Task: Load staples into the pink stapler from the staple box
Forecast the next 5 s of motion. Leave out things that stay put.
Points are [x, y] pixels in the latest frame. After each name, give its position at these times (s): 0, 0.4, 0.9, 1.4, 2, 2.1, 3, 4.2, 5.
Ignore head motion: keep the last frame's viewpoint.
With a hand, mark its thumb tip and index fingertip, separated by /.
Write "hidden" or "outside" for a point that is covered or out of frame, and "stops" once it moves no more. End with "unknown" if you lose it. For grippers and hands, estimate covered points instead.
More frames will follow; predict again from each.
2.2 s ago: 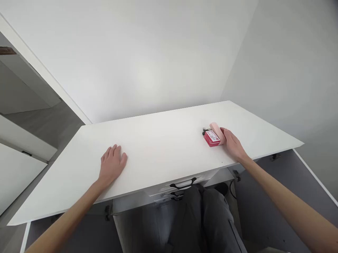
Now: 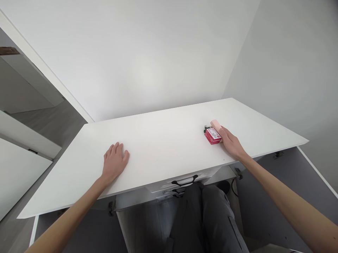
pink stapler: [217, 127] [216, 127] [204, 127] [179, 134] [171, 139] [171, 138] [169, 140] stops
red and white staple box: [213, 139] [212, 140] [202, 141] [177, 148] [166, 150] [165, 150] [163, 151] [120, 153] [118, 152]
red and white staple box: [213, 136] [212, 137] [202, 138] [177, 145] [166, 147] [165, 147] [163, 148] [118, 150] [108, 160]
red and white staple box: [214, 134] [213, 134] [203, 135] [177, 142] [165, 144] [165, 145] [162, 145] [116, 148] [102, 159]
black binder clips: [205, 129] [205, 130] [195, 130] [171, 136] [163, 136] [162, 137] [160, 141] stops
left hand: [126, 151]/[123, 145] [126, 152]/[123, 145] [126, 152]/[122, 146] [126, 153]/[123, 146] [126, 153]/[123, 146] [126, 153]/[123, 146] [151, 158]/[149, 146] [123, 157]/[109, 143] [108, 164]/[95, 150]
right hand: [221, 129]/[217, 126] [220, 128]/[215, 126] [209, 128]/[204, 127] [182, 135]/[178, 132] [171, 142]/[171, 135] [171, 142]/[170, 135] [174, 143]/[173, 136] [177, 144]/[176, 137] [175, 145]/[176, 138]

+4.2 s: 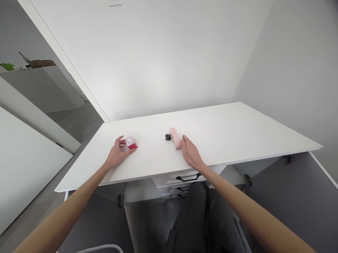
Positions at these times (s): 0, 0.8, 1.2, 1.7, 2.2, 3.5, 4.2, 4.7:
pink stapler: [175, 138] [175, 138] [175, 138] [175, 138] [175, 138] [172, 143] stops
red and white staple box: [131, 143] [123, 151] stops
red and white staple box: [130, 141] [119, 149] [115, 152] stops
black binder clips: [168, 137] [168, 137] [168, 137] [168, 137] [165, 136] [132, 136] stops
left hand: [135, 149]/[123, 137] [122, 153]/[112, 142] [116, 156]/[108, 144] [148, 155]/[151, 142] [166, 138]/[168, 136] [160, 147]/[160, 141] [167, 147]/[167, 149] [167, 147]/[167, 149]
right hand: [182, 140]/[182, 135] [180, 141]/[181, 136] [180, 141]/[181, 137] [180, 141]/[181, 137] [180, 141]/[180, 137] [176, 148]/[173, 141] [169, 147]/[171, 144] [168, 147]/[171, 144]

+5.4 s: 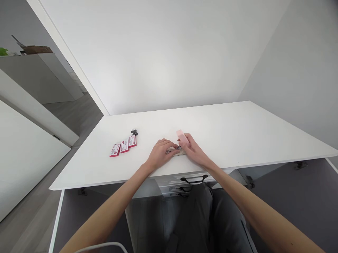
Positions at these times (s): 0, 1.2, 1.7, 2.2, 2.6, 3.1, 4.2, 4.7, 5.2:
pink stapler: [181, 142] [179, 144] [181, 148] [181, 141] [181, 141] [202, 128] stops
red and white staple box: [132, 141] [132, 141] [132, 141] [132, 141] [132, 141] [132, 141] [137, 141] [170, 146] [170, 147]
strip of staples: hidden hidden hidden [162, 139] [160, 140] [166, 145] [175, 143] [178, 138] [178, 139]
left hand: [180, 151]/[178, 150] [177, 149]/[178, 152] [182, 148]/[181, 150] [161, 137]/[160, 141] [160, 138]/[159, 142] [166, 143]/[165, 146] [141, 142]/[135, 136] [173, 150]/[170, 138] [174, 151]/[170, 138]
right hand: [181, 141]/[179, 140] [181, 141]/[176, 143] [184, 140]/[178, 145] [182, 140]/[181, 139] [182, 142]/[180, 138] [177, 144]/[177, 139] [175, 144]/[175, 146] [178, 139]/[179, 141] [178, 140]/[179, 142]

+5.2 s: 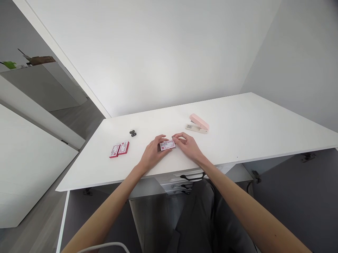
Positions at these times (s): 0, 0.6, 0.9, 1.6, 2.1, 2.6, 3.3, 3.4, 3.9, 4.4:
red and white staple box: [167, 145] [173, 145] [173, 147] [174, 149] [173, 150] [174, 151] [174, 153] [173, 152] [132, 150] hidden
strip of staples: [173, 137] [177, 135] [173, 139] [168, 147] hidden hidden hidden hidden hidden hidden
left hand: [171, 149]/[166, 137] [171, 150]/[166, 138] [167, 146]/[163, 137] [164, 142]/[165, 139] [168, 147]/[166, 140] [169, 151]/[170, 139] [176, 157]/[172, 150] [174, 155]/[170, 150] [143, 152]/[139, 146] [141, 152]/[143, 149]
right hand: [173, 138]/[175, 140] [177, 136]/[179, 138] [173, 140]/[173, 142] [170, 146]/[172, 141] [172, 153]/[168, 142] [171, 155]/[167, 145] [174, 143]/[173, 139] [177, 139]/[176, 137] [179, 139]/[178, 140] [179, 140]/[179, 140]

